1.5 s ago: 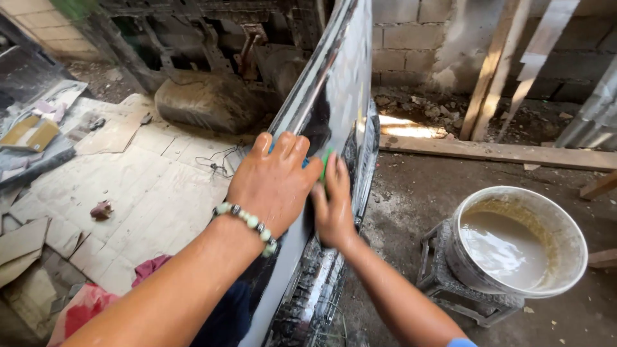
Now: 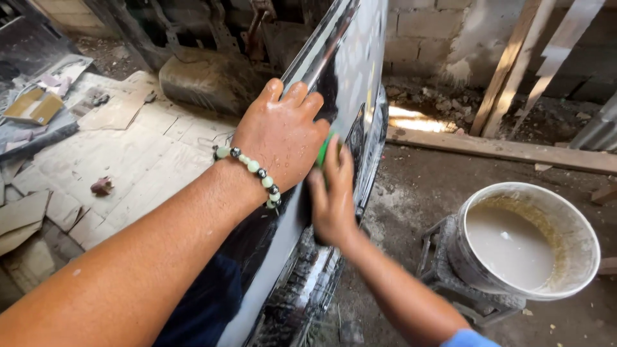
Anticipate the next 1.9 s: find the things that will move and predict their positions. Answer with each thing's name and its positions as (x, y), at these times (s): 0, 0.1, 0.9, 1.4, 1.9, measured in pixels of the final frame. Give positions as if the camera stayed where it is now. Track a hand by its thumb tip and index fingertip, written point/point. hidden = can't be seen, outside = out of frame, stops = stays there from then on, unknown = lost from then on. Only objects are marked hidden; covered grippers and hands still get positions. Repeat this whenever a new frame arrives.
green and black sanding block: (326, 157) (309, 197) (308, 191) (338, 140) (326, 164)
right hand: (311, 183)/(333, 146) (303, 206)/(322, 168) (303, 202)/(327, 163) (325, 159)/(350, 127) (320, 172)/(341, 137)

